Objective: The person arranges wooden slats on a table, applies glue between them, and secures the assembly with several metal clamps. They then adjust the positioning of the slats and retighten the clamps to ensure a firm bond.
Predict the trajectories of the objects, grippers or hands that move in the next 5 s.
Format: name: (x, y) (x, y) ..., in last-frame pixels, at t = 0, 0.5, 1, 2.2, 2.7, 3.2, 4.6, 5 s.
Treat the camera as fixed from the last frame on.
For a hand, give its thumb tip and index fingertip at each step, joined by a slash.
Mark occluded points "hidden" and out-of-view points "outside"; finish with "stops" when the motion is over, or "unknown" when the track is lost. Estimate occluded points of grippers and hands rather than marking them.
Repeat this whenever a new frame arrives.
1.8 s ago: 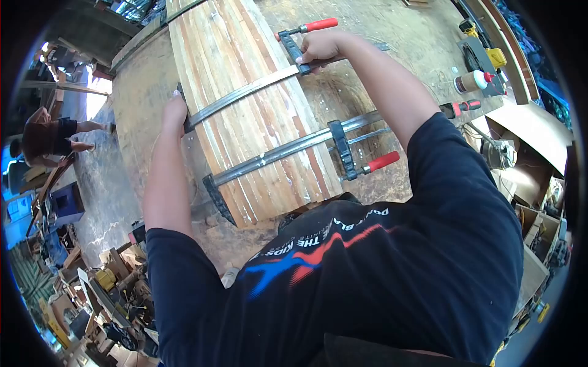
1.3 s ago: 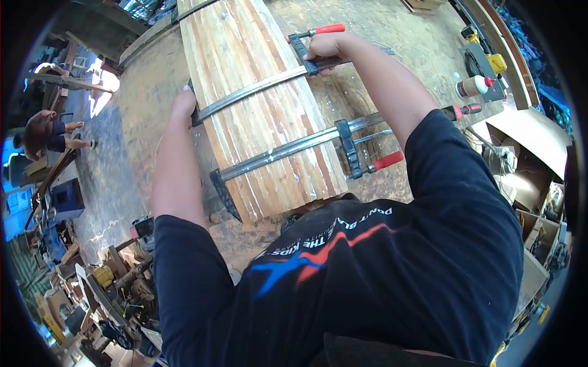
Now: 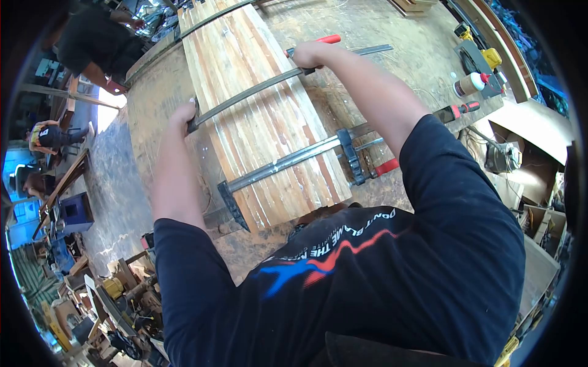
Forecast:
steel F-clamp with red handle: (280, 77) (289, 96) (293, 119) (294, 114) (295, 115) (296, 117) (296, 124) (296, 123)
left hand: (191, 97)/(198, 109) (185, 110)/(193, 125) (196, 129)/(198, 140) (198, 121)/(201, 129) (195, 119)/(199, 124) (200, 126)/(205, 133) (199, 129)/(200, 139) (198, 130)/(201, 142)
right hand: (301, 61)/(308, 68) (312, 71)/(317, 75) (317, 86)/(324, 91) (300, 77)/(317, 85) (291, 65)/(296, 74) (295, 73)/(302, 81) (336, 74)/(332, 67) (332, 75)/(332, 70)

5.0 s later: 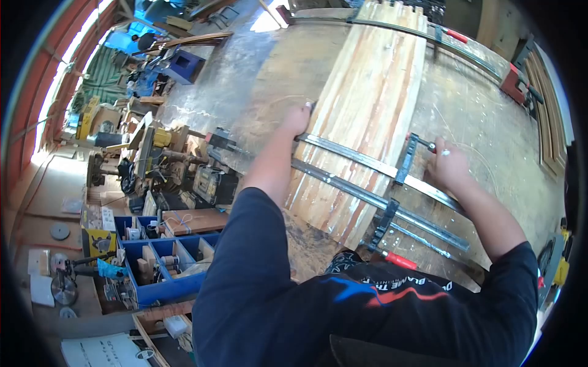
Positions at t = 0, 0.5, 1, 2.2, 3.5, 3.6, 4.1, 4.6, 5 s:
right hand: (434, 157)/(438, 153) (438, 160)/(442, 161) (438, 161)/(439, 163) (442, 163)/(443, 159) (436, 149)/(439, 156) (434, 144)/(439, 157) (429, 153)/(436, 149) (431, 163)/(440, 161) (433, 162)/(438, 157)

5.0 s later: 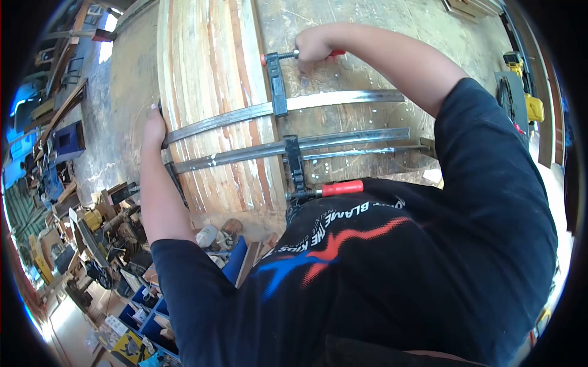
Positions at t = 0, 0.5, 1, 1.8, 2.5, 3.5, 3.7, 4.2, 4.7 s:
steel F-clamp with red handle: (261, 109) (262, 109) (261, 109) (297, 103) (300, 100) (283, 103) (276, 104) (300, 97) (267, 102)
left hand: (155, 105)/(158, 119) (155, 104)/(156, 119) (152, 108)/(153, 122) (309, 59)/(303, 53) (306, 61)/(303, 57) (305, 63)/(305, 59) (305, 69)/(305, 64) (310, 57)/(308, 54) (306, 68)/(305, 65)
right hand: (311, 67)/(315, 58) (308, 61)/(308, 50) (319, 61)/(320, 58) (329, 56)/(329, 56) (331, 56)/(329, 57) (330, 59)/(328, 60) (330, 59)/(330, 62) (327, 55)/(322, 46) (336, 59)/(334, 59)

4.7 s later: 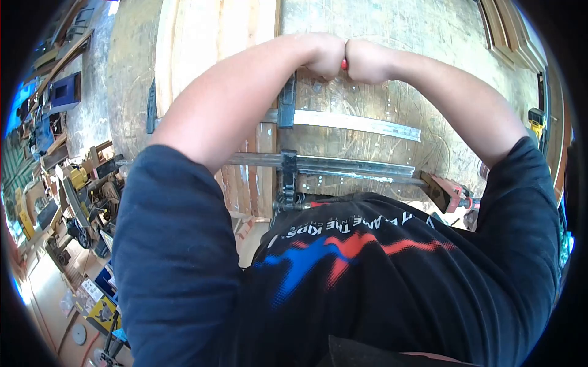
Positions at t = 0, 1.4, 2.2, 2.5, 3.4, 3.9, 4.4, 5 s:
steel F-clamp with red handle: (272, 117) (282, 138) (156, 209) stops
steel F-clamp with red handle: (270, 160) (270, 160) (272, 146) (276, 139) (247, 132) (272, 135) (281, 140) (273, 155)
left hand: (324, 74)/(323, 70) (334, 76)/(329, 40) (150, 135)/(155, 119) (154, 125)/(153, 110) (158, 113)/(160, 100) (161, 116)/(164, 105) (161, 122)/(164, 111) (156, 145)/(148, 136)
right hand: (360, 73)/(358, 72) (363, 75)/(366, 52) (318, 221)/(326, 215) (319, 205)/(328, 194) (311, 208)/(324, 208) (314, 212)/(324, 204) (315, 211)/(323, 200) (323, 217)/(327, 210)

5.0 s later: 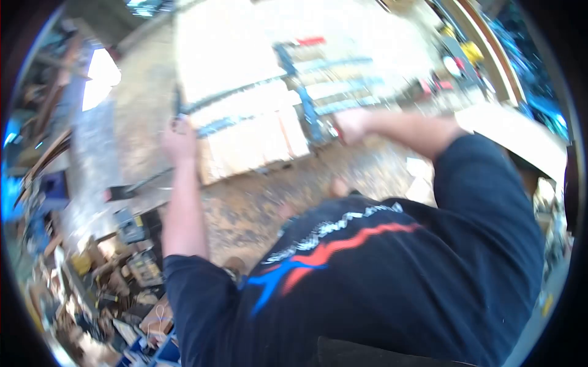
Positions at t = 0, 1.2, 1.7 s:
left hand: (187, 118)/(176, 118) (350, 136)/(343, 135) (346, 137)/(341, 134)

